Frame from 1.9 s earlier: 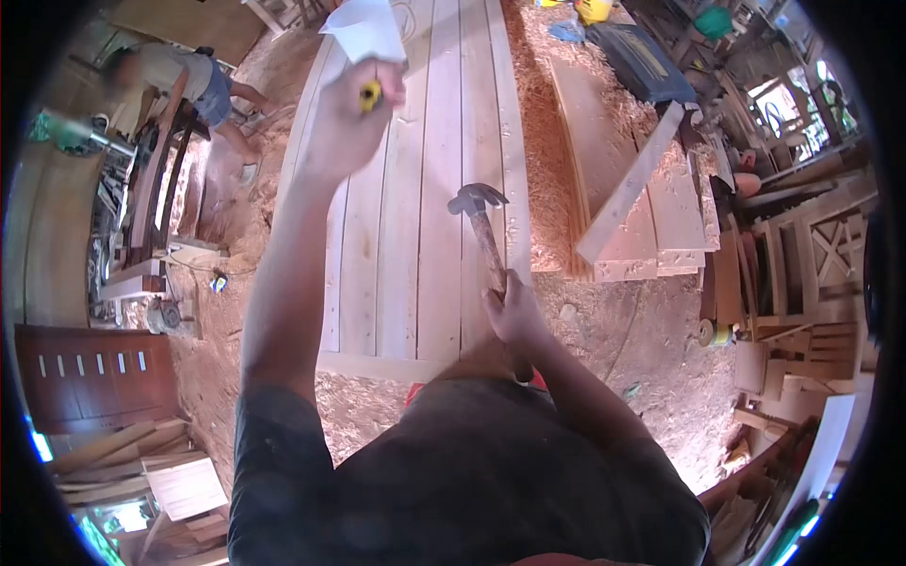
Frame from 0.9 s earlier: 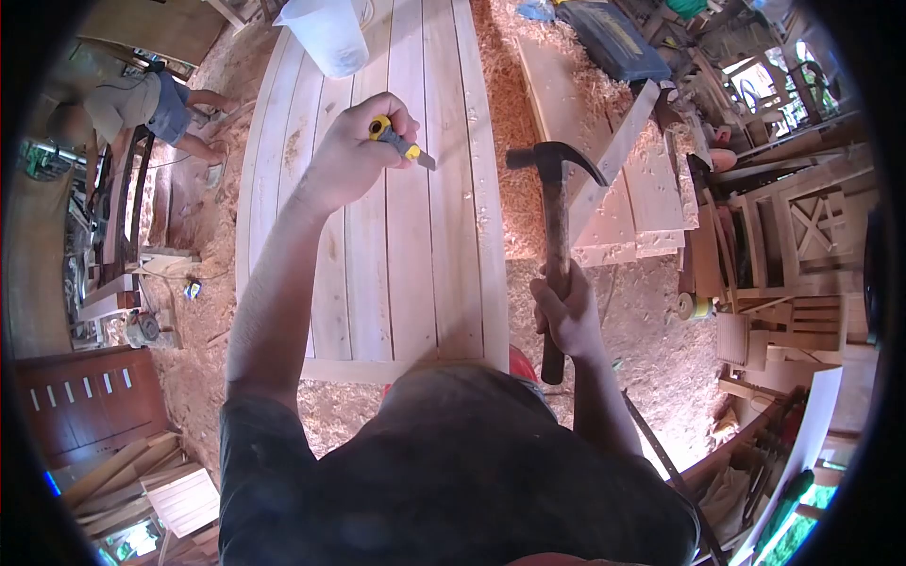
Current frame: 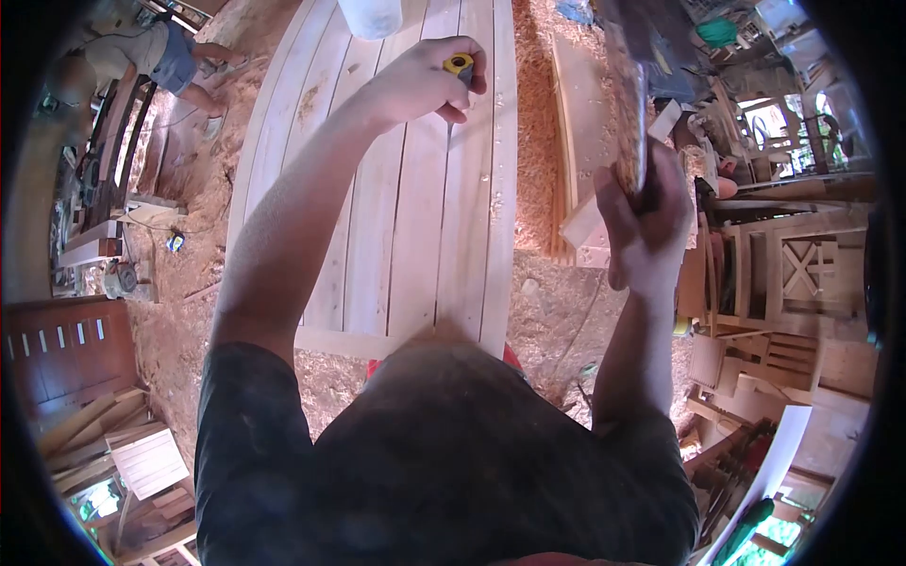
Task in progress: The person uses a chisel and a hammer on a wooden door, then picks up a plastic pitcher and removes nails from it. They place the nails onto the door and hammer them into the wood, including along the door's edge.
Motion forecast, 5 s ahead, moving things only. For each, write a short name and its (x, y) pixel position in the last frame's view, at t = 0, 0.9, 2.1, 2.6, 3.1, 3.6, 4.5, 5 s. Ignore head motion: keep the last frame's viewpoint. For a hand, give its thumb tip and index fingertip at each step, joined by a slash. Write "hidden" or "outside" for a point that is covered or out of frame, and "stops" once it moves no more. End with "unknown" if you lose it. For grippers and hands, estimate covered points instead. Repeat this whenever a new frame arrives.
chisel with yellow and black handle: (457, 85) (433, 98) (428, 89) (430, 88) (433, 86) (433, 85) (437, 99) (429, 185)
claw hammer with wooden handle: (630, 113) (506, 66) (584, 81) (557, 117) (502, 140) (507, 128) (500, 155) (502, 152)
left hand: (466, 101)/(478, 81) (445, 100)/(450, 81) (443, 97)/(446, 76) (442, 98)/(442, 77) (445, 96)/(448, 75) (447, 89)/(446, 67) (457, 121)/(455, 97) (442, 257)/(457, 250)
right hand: (604, 172)/(624, 141) (572, 107)/(528, 57) (527, 135)/(540, 137) (520, 151)/(528, 154) (494, 156)/(505, 168) (505, 151)/(518, 162) (494, 180)/(510, 189) (498, 184)/(512, 190)

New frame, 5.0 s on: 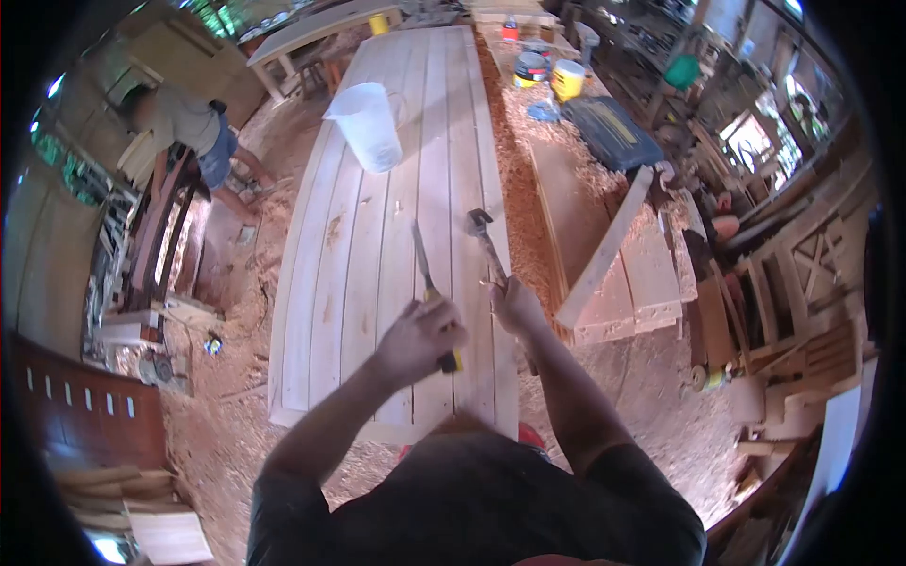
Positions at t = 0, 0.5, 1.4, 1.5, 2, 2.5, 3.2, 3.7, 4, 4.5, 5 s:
chisel with yellow and black handle: (432, 294) (382, 299) stops
claw hammer with wooden handle: (493, 259) (489, 264) (476, 274) (476, 275) (468, 274) (476, 287) stops
translucent plastic pitcher: (367, 126) (367, 126) (376, 120) (379, 120) (290, 299) (304, 357) (339, 364) (336, 361) (310, 348) (305, 286) (307, 295)
small bunch of nails: hidden hidden hidden hidden hidden hidden hidden hidden hidden (339, 356) (384, 394)
left hand: (446, 349)/(455, 341) (361, 258)/(372, 237) (375, 111)/(371, 90) (382, 126)/(376, 113) (280, 340)/(274, 336) (308, 418)/(315, 410) (340, 436)/(343, 430) (329, 433)/(332, 425) (310, 420)/(308, 411) (294, 330)/(286, 317) (381, 395)/(421, 414)
right hand: (492, 287)/(507, 290) (489, 292)/(504, 291) (478, 299)/(495, 296) (479, 300)/(497, 296) (470, 305)/(490, 295) (329, 367)/(331, 359) (348, 398)/(349, 394) (342, 385)/(341, 380) (334, 360)/(333, 350) (344, 360)/(350, 354) (390, 436)/(394, 430)

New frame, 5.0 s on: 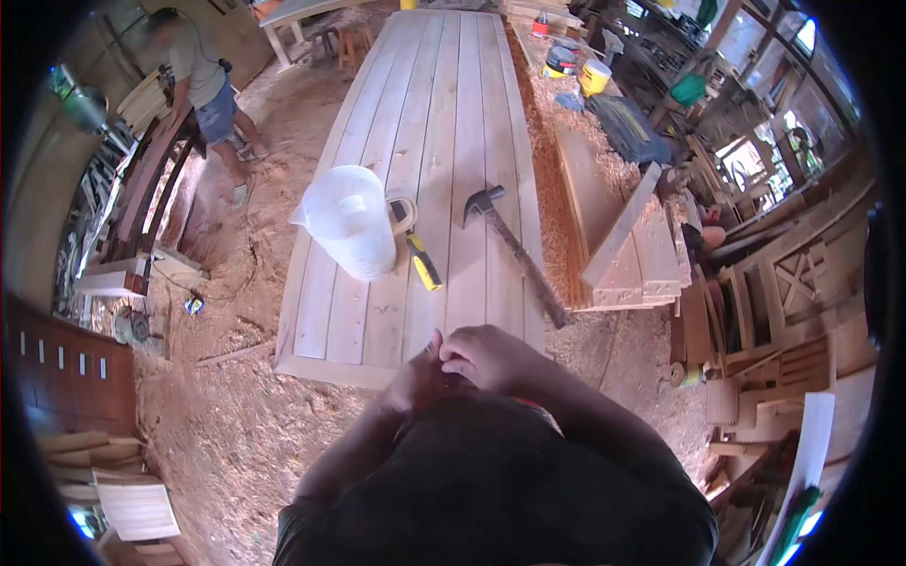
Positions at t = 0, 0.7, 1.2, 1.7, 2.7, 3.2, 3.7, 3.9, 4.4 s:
small bunch of nails: (446, 321) (473, 370) (456, 383) (439, 396) (412, 410) (477, 375) (526, 375) (496, 374) (370, 402)
left hand: (432, 328)/(471, 350) (464, 343)/(472, 363) (437, 366)/(445, 377) (444, 401)/(457, 400) (407, 409)/(414, 411) (467, 375)/(477, 380) (526, 370)/(532, 371) (484, 375)/(493, 377) (370, 402)/(368, 396)
right hand: (448, 367)/(450, 362) (539, 289)/(540, 272) (521, 273)/(520, 243) (432, 393)/(431, 381) (408, 399)/(416, 399) (488, 383)/(483, 369) (531, 369)/(538, 352) (522, 338)/(533, 329) (526, 290)/(532, 260)

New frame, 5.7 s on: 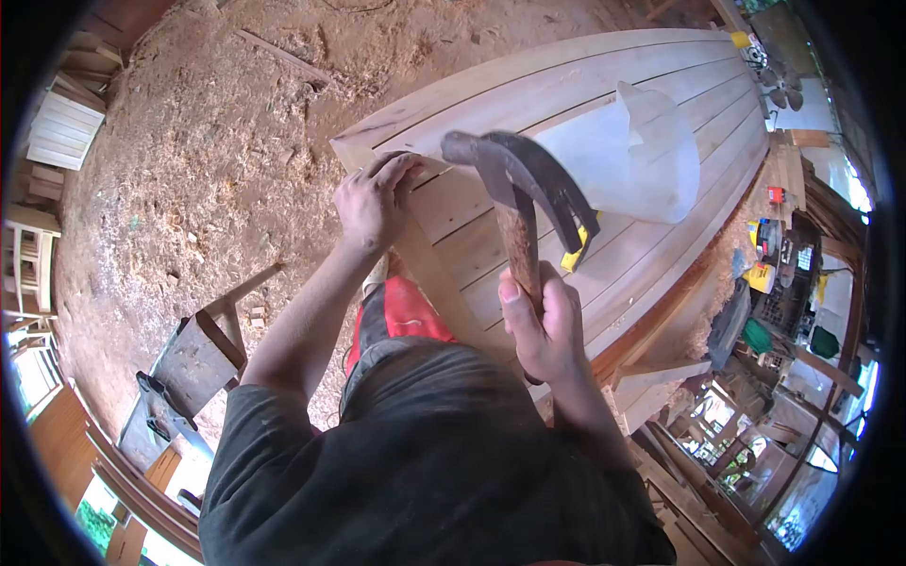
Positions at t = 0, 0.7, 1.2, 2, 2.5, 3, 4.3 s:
claw hammer with wooden handle: (520, 241) (505, 241) (515, 230) (532, 313) (537, 321) (574, 338) (560, 345)
left hand: (415, 171)/(414, 163) (413, 174)/(415, 165) (398, 196)/(347, 169) (544, 377)/(540, 362) (504, 357)/(510, 360) (502, 346)/(525, 365) (439, 349)/(463, 339)
right hand: (504, 286)/(506, 285) (478, 279)/(497, 277) (493, 287)/(503, 282) (508, 381)/(521, 357) (517, 377)/(535, 365) (536, 384)/(557, 372) (537, 379)/(550, 377)

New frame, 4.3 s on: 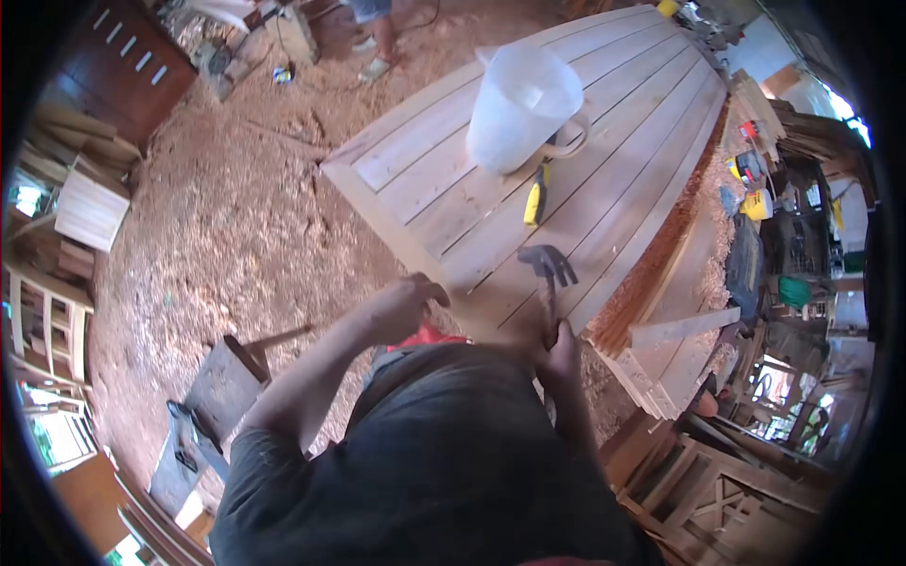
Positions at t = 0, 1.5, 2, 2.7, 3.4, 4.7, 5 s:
claw hammer with wooden handle: (548, 300) (489, 231) (450, 214) (464, 189) (498, 275) (562, 299) (562, 299)
left hand: (422, 307)/(443, 296) (390, 183)/(393, 178) (393, 188)/(395, 179) (377, 201)/(341, 194) (369, 197)/(379, 194) (403, 233)/(373, 222) (405, 238)/(379, 222)
right hand: (531, 333)/(547, 334) (482, 273)/(492, 280) (455, 242)/(475, 247) (451, 244)/(464, 242) (505, 316)/(515, 308) (507, 301)/(515, 292) unknown

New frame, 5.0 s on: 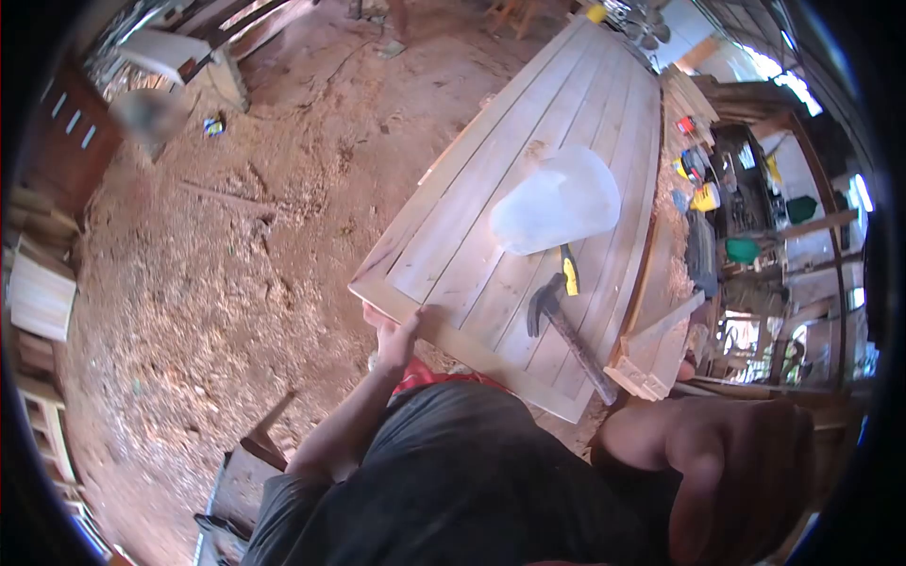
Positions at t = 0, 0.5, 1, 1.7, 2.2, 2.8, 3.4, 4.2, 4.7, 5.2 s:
translucent plastic pitcher: (559, 202) (559, 202) (559, 202) (580, 245) (577, 258) (578, 271) (578, 262) (565, 202) stops
small bunch of nails: hidden hidden hidden hidden hidden hidden hidden (563, 244) (523, 294) (501, 369)
left hand: (420, 312)/(381, 296) (420, 314)/(420, 310) (420, 310)/(413, 312) (547, 245)/(541, 184) (591, 306)/(605, 257) (598, 318)/(603, 260) (600, 288)/(597, 236) (524, 210)/(565, 216) (496, 241)/(553, 252) (499, 344)/(511, 359)
right hand: (765, 542)/(746, 553) (842, 386)/(825, 414) (710, 254)/(706, 250) (575, 287)/(583, 281) (562, 287)/(564, 277) (556, 280)/(560, 270) (566, 276)/(572, 263) (569, 266)/(565, 270) (531, 309)/(537, 300) (516, 380)/(520, 374)

